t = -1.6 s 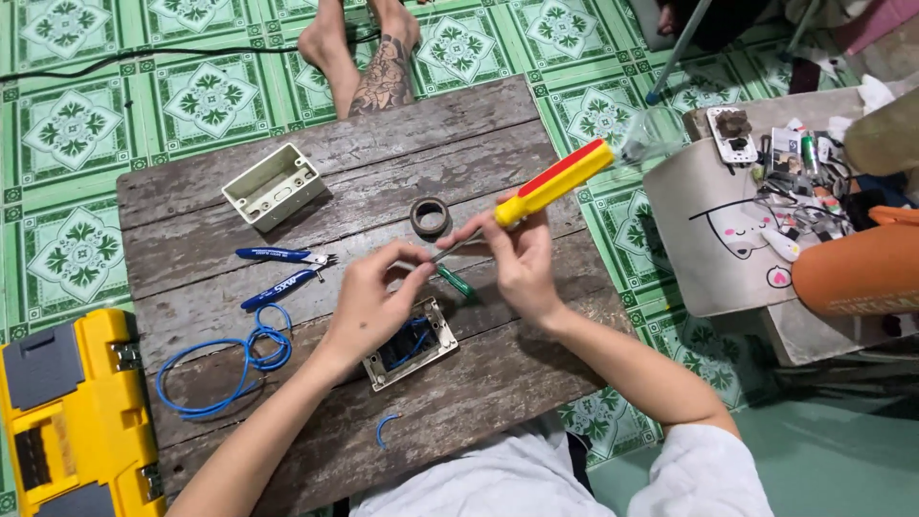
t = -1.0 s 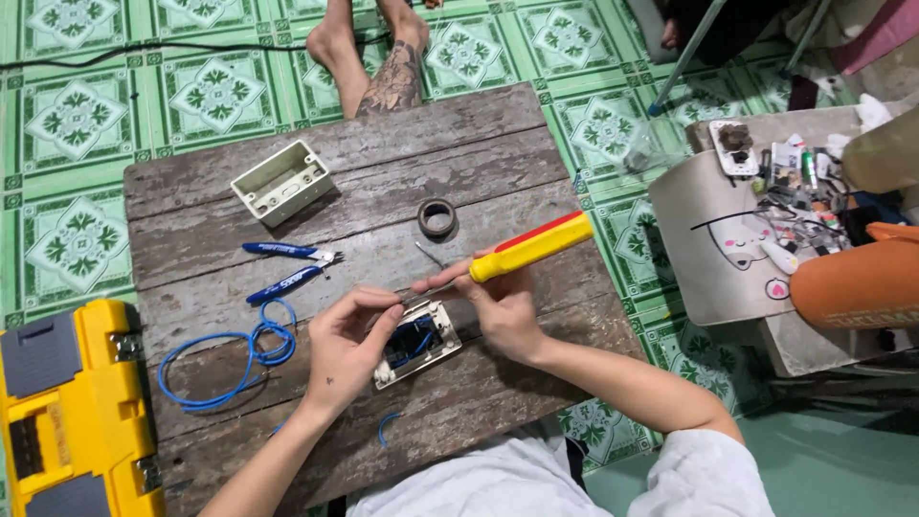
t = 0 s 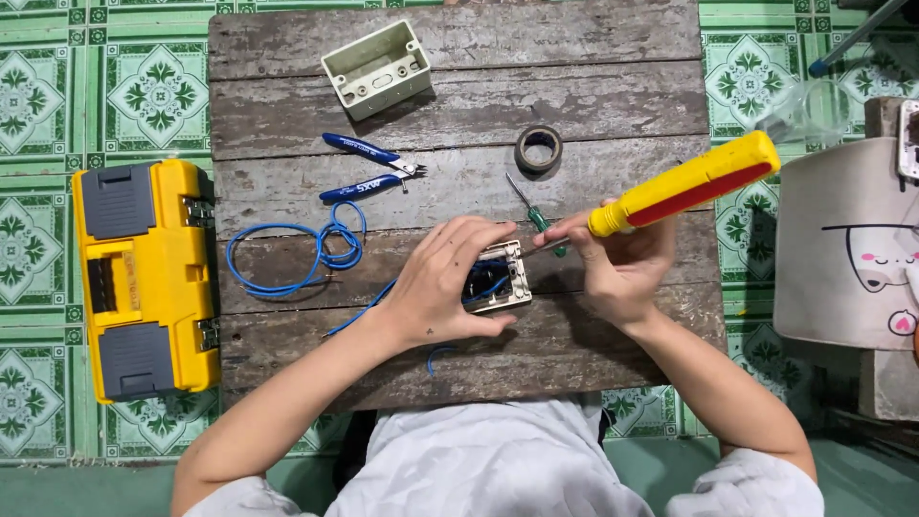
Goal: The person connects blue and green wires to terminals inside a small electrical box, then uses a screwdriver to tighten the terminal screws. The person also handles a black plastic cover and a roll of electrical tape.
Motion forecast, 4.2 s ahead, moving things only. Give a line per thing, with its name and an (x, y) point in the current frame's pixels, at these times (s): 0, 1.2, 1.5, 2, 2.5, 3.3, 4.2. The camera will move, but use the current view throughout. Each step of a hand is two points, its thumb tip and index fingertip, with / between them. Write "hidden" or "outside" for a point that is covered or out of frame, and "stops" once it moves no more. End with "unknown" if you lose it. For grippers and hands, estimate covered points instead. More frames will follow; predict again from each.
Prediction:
yellow and red screwdriver: (658, 197) (581, 232) (549, 252) (552, 216) (535, 240) (548, 242) (560, 266)
white electrical box with wired socket: (484, 280) (479, 256) (477, 258) (479, 250) (478, 247) (483, 254) (477, 265)
left hand: (512, 311)/(513, 226) (496, 276)/(503, 214) (500, 277)/(505, 224) (507, 270)/(509, 228) (504, 266)/(509, 232) (506, 271)/(513, 240) (503, 274)/(503, 241)
right hand: (573, 231)/(612, 205) (530, 254)/(550, 238) (518, 263)/(529, 252) (522, 254)/(519, 266) (515, 261)/(518, 261) (514, 270)/(523, 271) (518, 279)/(517, 272)

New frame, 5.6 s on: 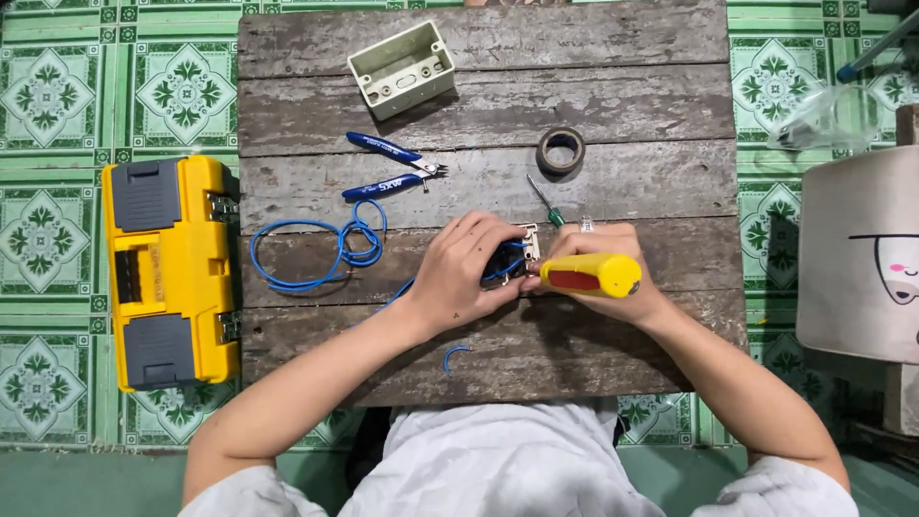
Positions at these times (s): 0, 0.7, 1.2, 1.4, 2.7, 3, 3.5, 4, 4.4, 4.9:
yellow and red screwdriver: (583, 274) (567, 296) (578, 252) (574, 246) (592, 282) (591, 281) (596, 279) (593, 280) (597, 281) (602, 290)
left hand: (525, 274)/(526, 231) (538, 278)/(531, 261) (540, 270)/(537, 261) (540, 267)/(535, 263) (541, 272)/(544, 262) (541, 269)/(536, 262) stops
right hand: (542, 292)/(550, 281) (538, 290)/(542, 266) (548, 280)/(574, 214) (549, 272)/(608, 215) (579, 305)/(586, 297) (591, 302)/(578, 291) (590, 304)/(588, 288) (580, 306)/(589, 288) (586, 305)/(585, 291) (602, 315)/(605, 311)

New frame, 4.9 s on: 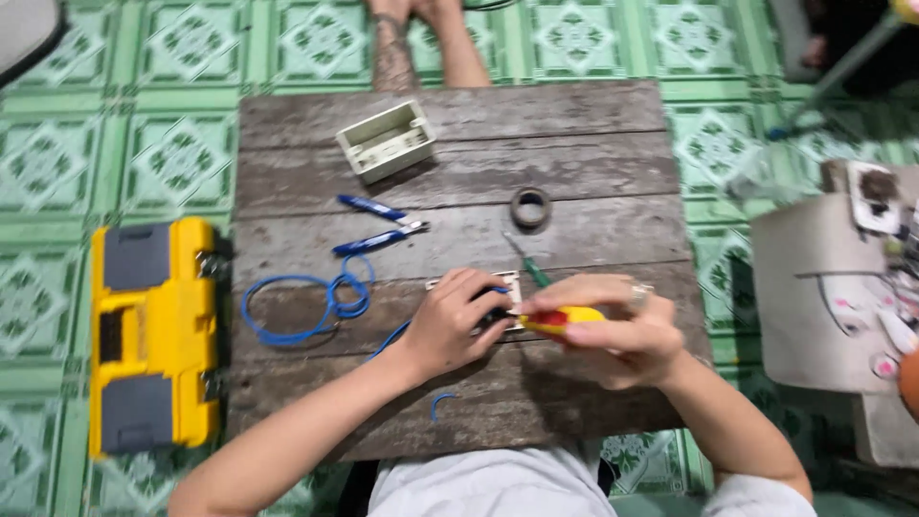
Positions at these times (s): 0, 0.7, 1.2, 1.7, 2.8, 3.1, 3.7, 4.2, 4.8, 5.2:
yellow and red screwdriver: (560, 320) (554, 315) (556, 309) (561, 312) (566, 316) (560, 317) (557, 314) (569, 303) (563, 306) (560, 285)
left hand: (512, 315)/(508, 306) (509, 316)/(507, 303) (509, 327)/(506, 301) (519, 323)/(517, 304) (524, 314)/(527, 306) (522, 312)/(520, 309) (514, 320)/(517, 300) (525, 310)/(530, 306) (522, 309)/(525, 304) (518, 312)/(525, 297)
right hand: (563, 343)/(563, 336) (555, 345)/(572, 327) (550, 333)/(571, 321) (560, 337)/(570, 330) (558, 337)/(556, 327) (567, 344)/(552, 325) (552, 337)/(561, 319) (572, 325)/(565, 305) (552, 323)/(557, 304) (552, 301)/(567, 266)

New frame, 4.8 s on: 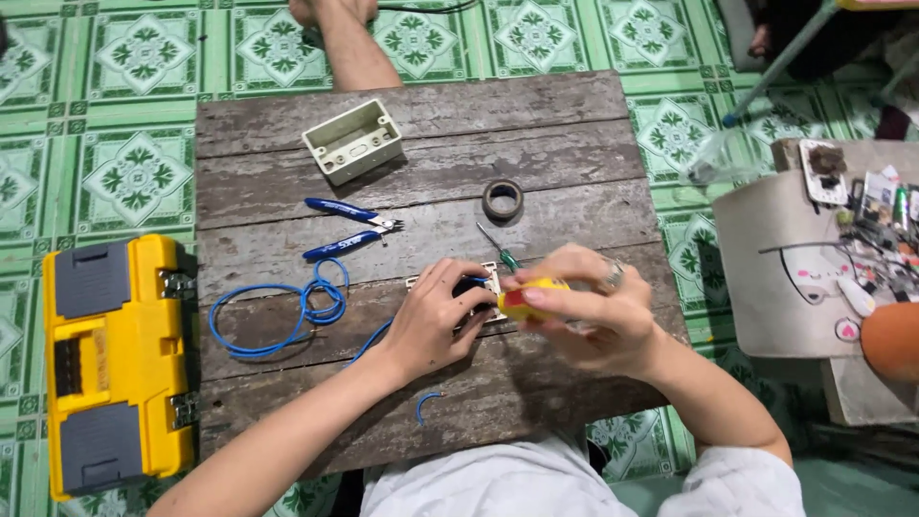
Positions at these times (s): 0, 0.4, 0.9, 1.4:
yellow and red screwdriver: (528, 299) (525, 279) (534, 296) (578, 261)
left hand: (489, 305)/(492, 300) (486, 308)/(492, 292) (486, 313)/(491, 274) (483, 315)/(484, 275)
right hand: (519, 317)/(522, 297) (518, 295)/(530, 258) (519, 319)/(542, 279) (570, 273)/(654, 207)

